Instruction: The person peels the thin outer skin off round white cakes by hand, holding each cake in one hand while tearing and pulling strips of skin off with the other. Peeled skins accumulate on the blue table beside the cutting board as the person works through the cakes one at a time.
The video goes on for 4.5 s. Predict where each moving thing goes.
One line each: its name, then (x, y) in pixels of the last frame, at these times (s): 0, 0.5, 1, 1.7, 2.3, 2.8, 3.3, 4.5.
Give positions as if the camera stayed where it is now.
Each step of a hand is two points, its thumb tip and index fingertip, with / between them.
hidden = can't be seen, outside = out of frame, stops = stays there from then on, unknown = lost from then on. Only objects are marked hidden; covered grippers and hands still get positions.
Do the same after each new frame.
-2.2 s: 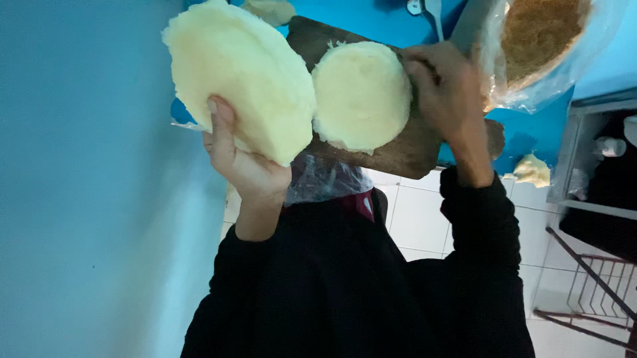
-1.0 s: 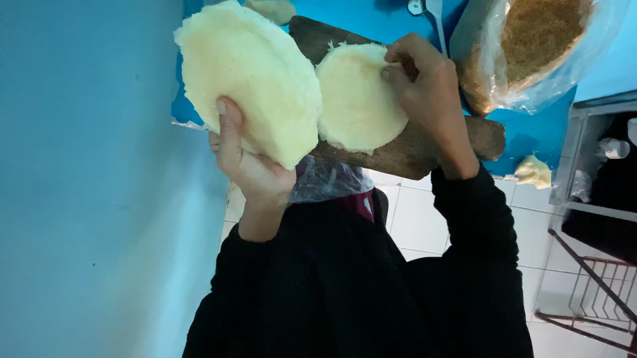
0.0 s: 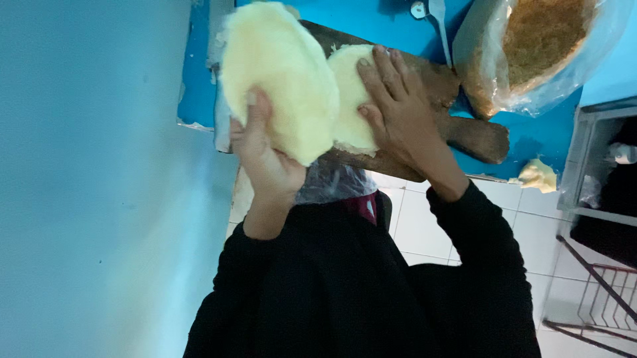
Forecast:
stack of thin pale wrappers: (280, 82) (347, 82) (347, 77) (347, 91) (340, 106) (337, 108) (328, 116) (244, 94)
thin round pale wrapper: hidden hidden hidden (375, 88) (376, 112) (375, 123) (379, 118) (367, 97)
left hand: (254, 96)/(254, 69) (304, 101)/(336, 80) (349, 113)/(352, 84) (360, 123)/(359, 94) (353, 120)/(341, 78) (357, 125)/(341, 89) (328, 112)/(330, 99) (194, 109)/(219, 72)
right hand: (369, 100)/(370, 57) (353, 134)/(358, 119) (374, 123)/(370, 115) (391, 113)/(381, 114) (385, 109)/(387, 98) (376, 108)/(383, 94) (382, 117)/(392, 102) unknown

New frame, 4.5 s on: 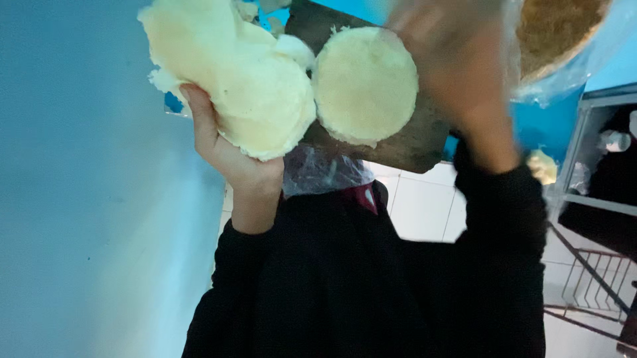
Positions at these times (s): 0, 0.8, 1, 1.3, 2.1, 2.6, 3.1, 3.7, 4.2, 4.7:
stack of thin pale wrappers: (237, 80) (249, 77) (251, 77) (249, 76) (254, 79) (253, 76) (260, 76) (253, 78) (265, 73) (262, 71)
left hand: (183, 96)/(209, 55) (200, 86)/(225, 51) (204, 86)/(228, 52) (200, 86)/(224, 49) (209, 84)/(234, 49) (209, 83)/(231, 47) (215, 83)/(244, 48) (206, 84)/(231, 48) (220, 78)/(247, 42) (213, 71)/(242, 36)

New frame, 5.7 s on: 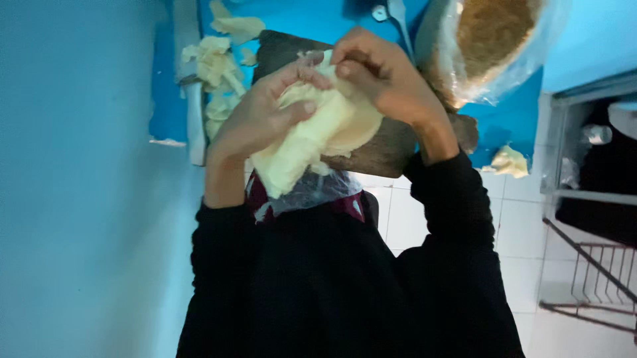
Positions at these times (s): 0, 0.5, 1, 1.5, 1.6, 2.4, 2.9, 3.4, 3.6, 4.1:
stack of thin pale wrappers: (299, 141) (281, 246) (277, 137) (215, 125) (220, 121) (315, 97) (318, 103) (323, 112) (328, 118) (232, 124)
thin round pale wrapper: (356, 111) (355, 175) (345, 97) (334, 93) (333, 94) (360, 77) stops
thin round pale wrapper: hidden hidden hidden hidden hidden hidden (336, 96) (364, 107) (365, 110) (407, 92)
left hand: (313, 110)/(324, 89) (295, 215)/(323, 195) (287, 105)/(300, 82) (187, 80)/(213, 53) (182, 75)/(204, 49) (284, 101)/(303, 83) (304, 125)/(318, 96) (317, 120)/(317, 99) (318, 125)/(315, 100) (185, 136)/(201, 100)
right hand: (338, 69)/(334, 63) (381, 167)/(374, 145) (367, 86)/(369, 60) (326, 152)/(326, 123) (317, 152)/(317, 124) (330, 149)/(344, 123) (335, 128)/(344, 118) (396, 97)/(387, 91) (378, 106)/(381, 84) (455, 72)/(442, 56)

